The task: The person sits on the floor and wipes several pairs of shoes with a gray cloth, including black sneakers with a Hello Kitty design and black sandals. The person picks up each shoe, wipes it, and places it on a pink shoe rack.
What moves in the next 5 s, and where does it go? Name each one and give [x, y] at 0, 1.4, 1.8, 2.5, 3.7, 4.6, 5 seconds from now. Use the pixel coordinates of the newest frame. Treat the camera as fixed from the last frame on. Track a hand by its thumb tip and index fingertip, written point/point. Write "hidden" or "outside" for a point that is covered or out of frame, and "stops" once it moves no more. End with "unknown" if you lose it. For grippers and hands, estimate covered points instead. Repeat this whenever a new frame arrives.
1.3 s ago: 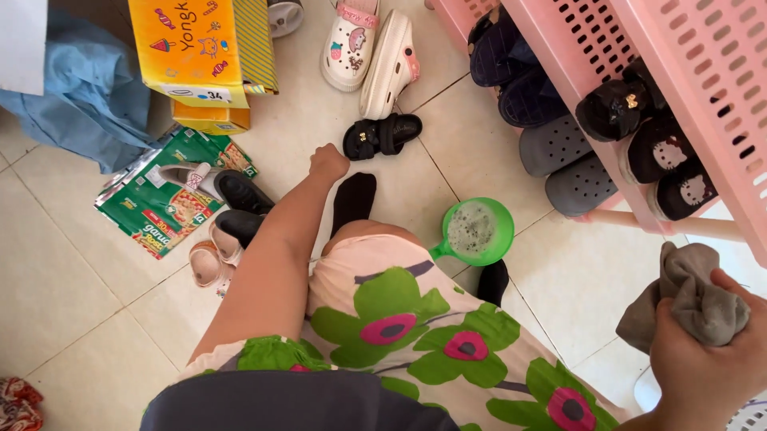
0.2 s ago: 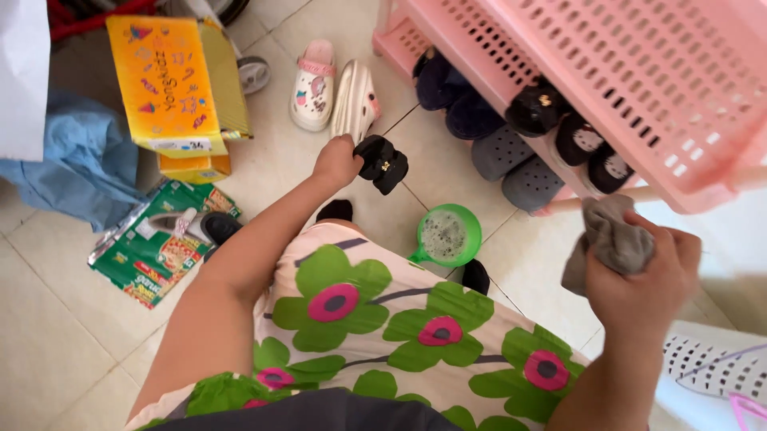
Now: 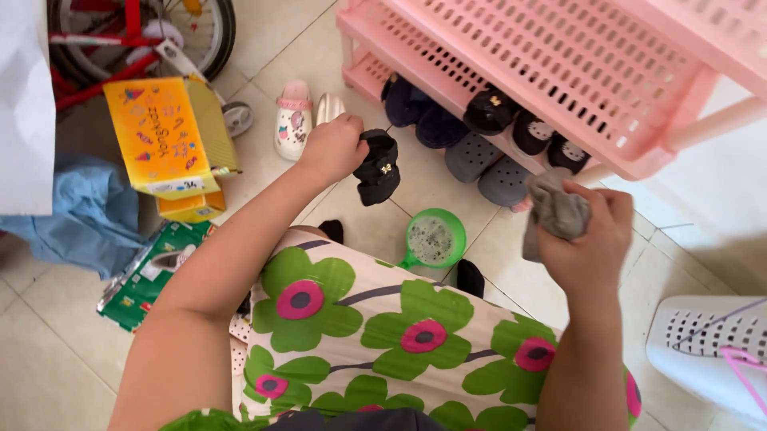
gray cloth: [554, 213] [480, 201] [502, 199] [509, 199] [513, 205] [456, 214] [520, 219]
black two-strap sandal with gold bow: [376, 166] [440, 220] [464, 206] [447, 213] [464, 192] [485, 142] [495, 136]
left hand: [359, 144]/[356, 138] [458, 187]/[469, 178] [473, 193]/[494, 147] [463, 191]/[473, 143] [450, 152]/[464, 138] [430, 167]/[426, 151] [425, 154]/[425, 132]
right hand: [539, 212]/[566, 185] [467, 208]/[480, 177] [491, 200]/[504, 178] [488, 194]/[503, 171] [497, 194]/[521, 181] [460, 231]/[456, 209] [510, 204]/[527, 192]

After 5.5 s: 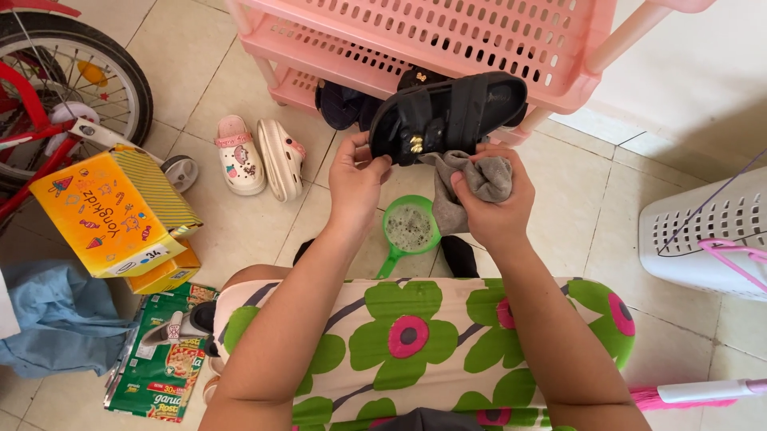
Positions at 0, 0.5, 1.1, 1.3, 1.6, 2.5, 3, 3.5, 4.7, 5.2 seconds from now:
gray cloth: [472, 183] [468, 184] [478, 178] [531, 157] [440, 167] [439, 156] [467, 158] [494, 132] [496, 150] [452, 198]
black two-strap sandal with gold bow: [446, 116] [446, 116] [417, 115] [411, 147] [394, 164] [415, 132] [394, 108] [425, 146] [430, 143] [425, 149]
left hand: [385, 158]/[370, 133] [403, 152]/[403, 163] [398, 144]/[395, 136] [411, 158]/[409, 152] [402, 162]/[401, 159] [383, 148]/[381, 151] [356, 133]/[355, 138] [393, 159]/[393, 155] [396, 164]/[399, 160] [394, 159]/[394, 154]
right hand: [458, 171]/[475, 160] [456, 170]/[472, 163] [454, 170]/[478, 154] [504, 147]/[542, 130] [430, 192]/[434, 167] [418, 194]/[419, 184] [464, 169]/[471, 160] [477, 154]/[487, 160] [490, 160]/[488, 155] [452, 205]/[447, 186]

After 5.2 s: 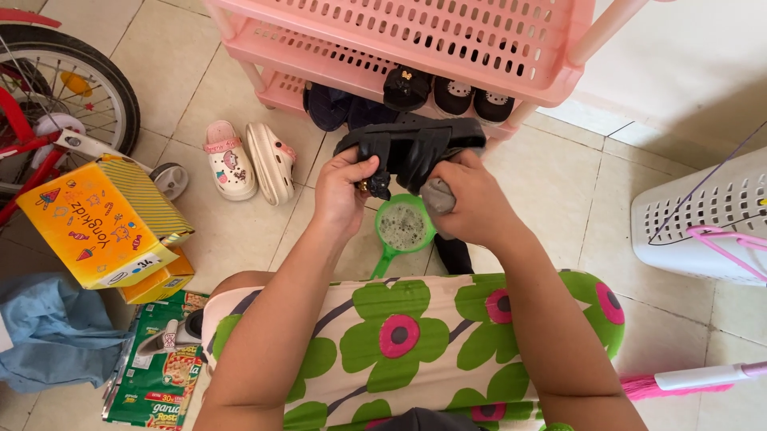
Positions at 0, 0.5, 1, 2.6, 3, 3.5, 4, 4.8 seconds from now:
gray cloth: [440, 194] [501, 149] [460, 170] [526, 159] [533, 146] [516, 144] [503, 143] [520, 146]
black two-strap sandal with gold bow: [410, 146] [390, 128] [344, 132] [368, 72] stops
black slide sandal with smiley face: [222, 359] [222, 359] [222, 359] [222, 359] [222, 359] [222, 359] [248, 346] [251, 338]
left hand: [380, 157]/[380, 152] [345, 138]/[345, 146] [316, 134]/[318, 141] [359, 102]/[360, 107] [281, 301]/[282, 282] [302, 243]/[295, 245] [279, 348]/[251, 350] [266, 342]/[267, 341]
right hand: [440, 201]/[434, 182] [492, 147]/[501, 141] [460, 187]/[461, 161] [519, 156]/[528, 134] [526, 135]/[535, 116] unknown

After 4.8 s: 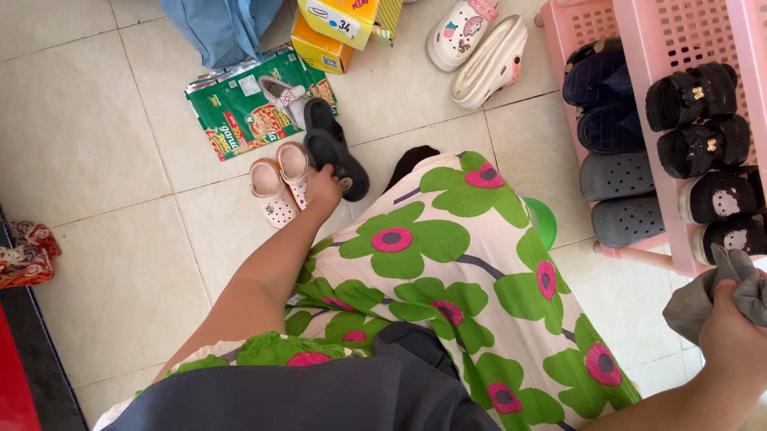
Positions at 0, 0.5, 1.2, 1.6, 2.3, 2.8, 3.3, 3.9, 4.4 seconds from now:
gray cloth: [717, 297] [722, 283] outside [690, 243] [713, 246] [716, 258] [699, 274] [717, 270] outside
black slide sandal with smiley face: [337, 164] [498, 55] outside [738, 199] [747, 201] [757, 208] outside outside [762, 235]
left hand: [333, 176]/[334, 176] [466, 85]/[472, 78] [719, 208]/[719, 208] [664, 198]/[659, 199] [656, 199]/[656, 206] [660, 205]/[665, 210] [689, 219]/[694, 227] [682, 217]/[685, 221] [669, 212]/[673, 215]
right hand: [735, 279]/[747, 273] [718, 271]/[764, 270] [761, 245]/outside [688, 243]/[699, 245] [700, 265]/[677, 259] [704, 276]/[684, 267] [681, 284]/[689, 280] [703, 281]/[697, 277] outside

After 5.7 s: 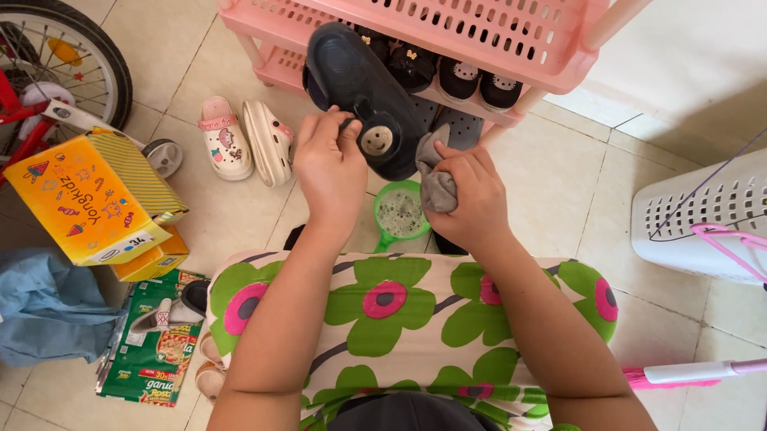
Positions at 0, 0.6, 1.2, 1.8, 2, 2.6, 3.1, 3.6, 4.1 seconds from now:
gray cloth: [435, 177] [416, 172] [423, 166] [442, 147] [428, 158] [425, 160] [450, 179] [480, 178] [428, 202]
black slide sandal with smiley face: [366, 101] [370, 120] [378, 110] [416, 113] [405, 110] [403, 120] [394, 117] [397, 119] [397, 99]
left hand: [354, 118]/[353, 121] [390, 139]/[388, 140] [396, 141]/[392, 139] [404, 143]/[396, 155] [388, 136]/[379, 150] [393, 144]/[384, 150] [415, 154]/[403, 161] [418, 158]/[404, 162] [370, 125]/[361, 135]
right hand: [433, 181]/[437, 176] [421, 197]/[410, 201] [413, 196]/[413, 199] [426, 178]/[426, 187] [408, 187]/[412, 196] [419, 189]/[407, 194] [441, 167]/[454, 172] [468, 165]/[495, 172] [417, 188]/[430, 188]

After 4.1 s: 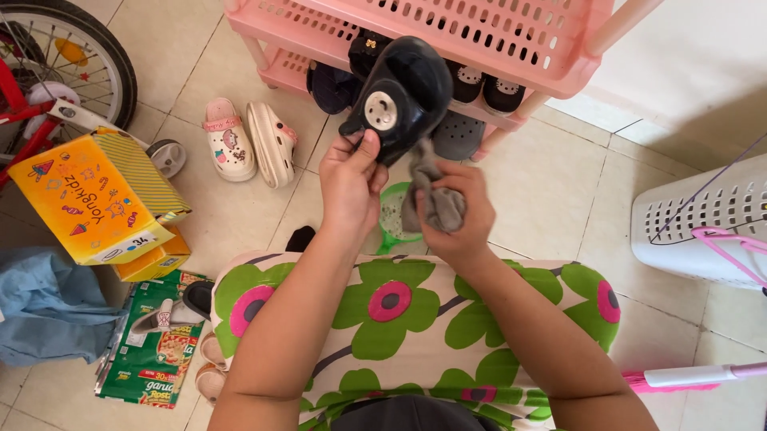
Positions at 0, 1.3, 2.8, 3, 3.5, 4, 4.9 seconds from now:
gray cloth: [431, 201] [398, 208] [503, 169] [476, 177] [465, 171] [456, 202] [494, 146]
black slide sandal with smiley face: [401, 101] [387, 108] [412, 120] [423, 140] [421, 139] [409, 122] [415, 129]
left hand: [375, 125]/[365, 135] [357, 127]/[352, 147] [406, 171]/[411, 173] [420, 175]/[427, 187] [422, 183]/[423, 193] [393, 168]/[408, 168] [417, 171]/[411, 170]
right hand: [420, 187]/[433, 187] [380, 217]/[379, 217] [496, 146]/[513, 154] [464, 161]/[477, 168] [454, 170]/[464, 173] [434, 199]/[447, 181] [486, 169]/[475, 167]

